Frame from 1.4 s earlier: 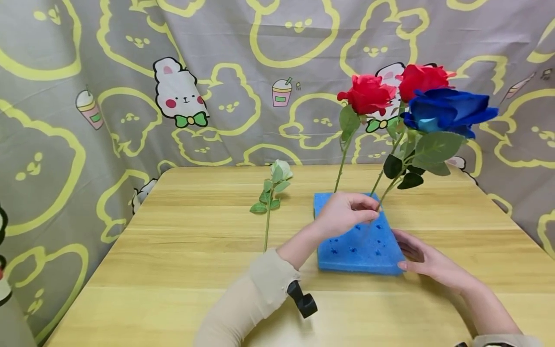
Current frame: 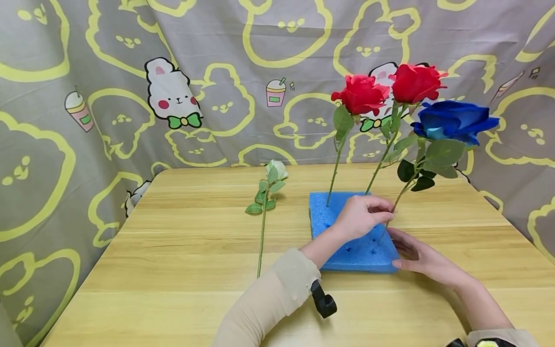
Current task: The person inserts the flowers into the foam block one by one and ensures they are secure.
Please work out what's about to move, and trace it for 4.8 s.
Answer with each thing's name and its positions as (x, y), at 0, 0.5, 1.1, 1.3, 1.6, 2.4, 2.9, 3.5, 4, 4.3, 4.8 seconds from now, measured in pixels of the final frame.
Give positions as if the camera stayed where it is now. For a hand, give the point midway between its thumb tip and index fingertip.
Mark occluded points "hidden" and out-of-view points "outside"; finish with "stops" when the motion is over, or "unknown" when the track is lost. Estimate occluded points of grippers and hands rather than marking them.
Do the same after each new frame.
blue artificial rose: (422, 167) (412, 173) (418, 175) (419, 176) (420, 178) (416, 180) (417, 179) (424, 180) stops
left hand: (398, 214) (393, 220) (394, 221) (394, 223) (395, 225) (394, 229) (394, 229) (387, 225) (347, 212) (321, 207) (283, 207)

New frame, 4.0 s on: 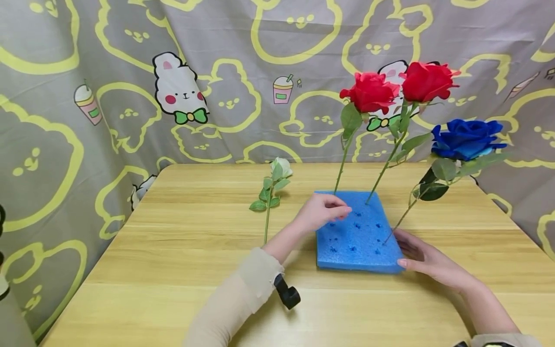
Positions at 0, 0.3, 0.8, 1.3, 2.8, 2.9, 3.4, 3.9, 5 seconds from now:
white artificial rose: (270, 199) (270, 199) (270, 199) (270, 199) (274, 200) (276, 201) (277, 193) (277, 177) (318, 142)
left hand: (352, 212) (326, 206) (287, 205) (266, 219) (271, 234) (271, 234) (273, 231) (276, 219) (316, 209)

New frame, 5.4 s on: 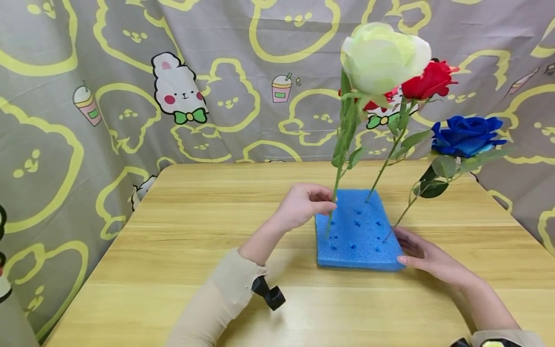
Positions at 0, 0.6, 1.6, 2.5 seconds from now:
white artificial rose: (348, 135) (353, 146) (356, 158) (356, 165)
left hand: (337, 204) (347, 205) (347, 211) (344, 219)

